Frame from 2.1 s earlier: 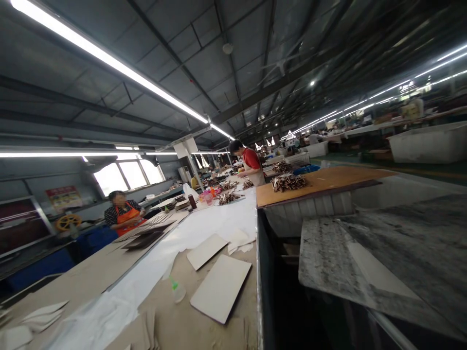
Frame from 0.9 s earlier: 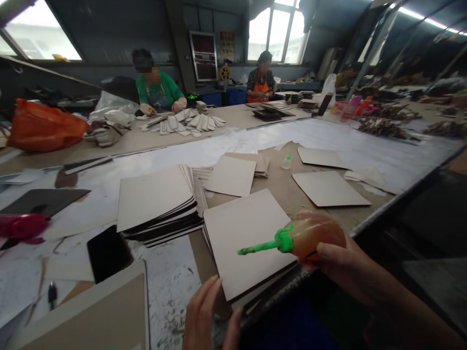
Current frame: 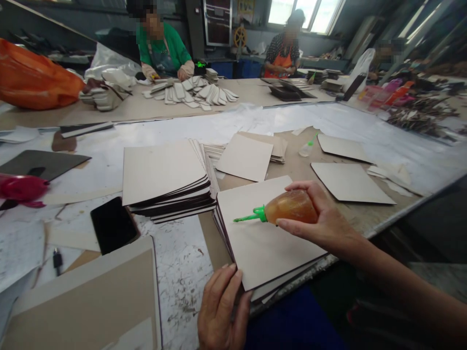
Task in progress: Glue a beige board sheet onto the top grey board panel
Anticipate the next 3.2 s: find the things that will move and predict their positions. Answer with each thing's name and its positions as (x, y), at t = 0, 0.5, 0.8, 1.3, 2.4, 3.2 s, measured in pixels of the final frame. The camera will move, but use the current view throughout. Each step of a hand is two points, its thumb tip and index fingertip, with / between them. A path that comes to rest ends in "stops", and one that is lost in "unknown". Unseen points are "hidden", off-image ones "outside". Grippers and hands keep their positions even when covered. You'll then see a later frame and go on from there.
amber glue bottle with green nozzle: (287, 209) (281, 205) (279, 205) (287, 213) (299, 225) (319, 253)
left hand: (240, 291)/(240, 275) (240, 290)/(240, 274) (239, 290)/(241, 274) (240, 291)/(241, 276) (239, 295)/(241, 281) (244, 297)/(247, 283)
right hand: (279, 220)/(288, 192) (272, 215)/(281, 190) (270, 215)/(278, 191) (278, 223)/(284, 197) (289, 239)/(293, 207) (311, 271)/(309, 229)

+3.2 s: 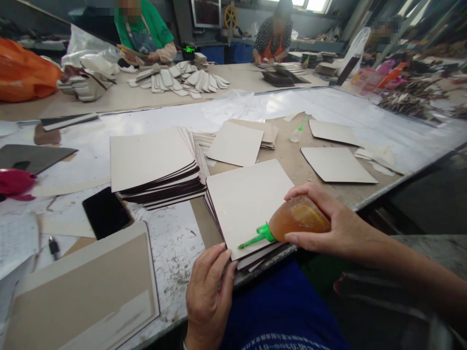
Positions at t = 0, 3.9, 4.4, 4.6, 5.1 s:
amber glue bottle with green nozzle: (295, 221) (367, 186) (340, 165) (350, 170) (298, 189)
right hand: (287, 236)/(288, 202) (362, 188)/(363, 176) (336, 167)/(341, 159) (343, 172)/(346, 163) (297, 193)/(292, 181)

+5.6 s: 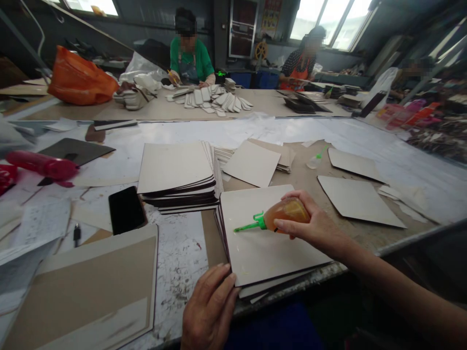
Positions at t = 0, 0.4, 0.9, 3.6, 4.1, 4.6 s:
amber glue bottle with green nozzle: (284, 216) (296, 238) (300, 242) (356, 197) (329, 192) (338, 199)
right hand: (275, 222)/(283, 202) (288, 249)/(293, 220) (291, 253)/(296, 223) (351, 197)/(333, 193) (320, 196)/(322, 190) (328, 229)/(309, 230)

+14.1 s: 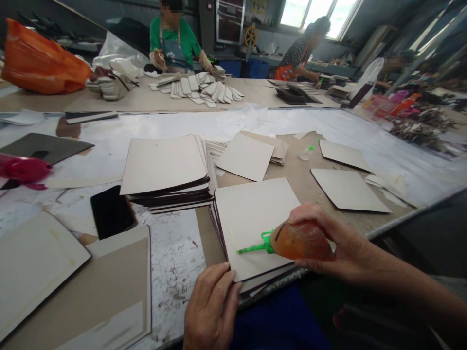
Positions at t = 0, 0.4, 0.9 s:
amber glue bottle with green nozzle: (298, 240) (309, 256) (337, 254)
right hand: (297, 259)/(291, 226) (309, 280)/(300, 240) (339, 277)/(329, 236)

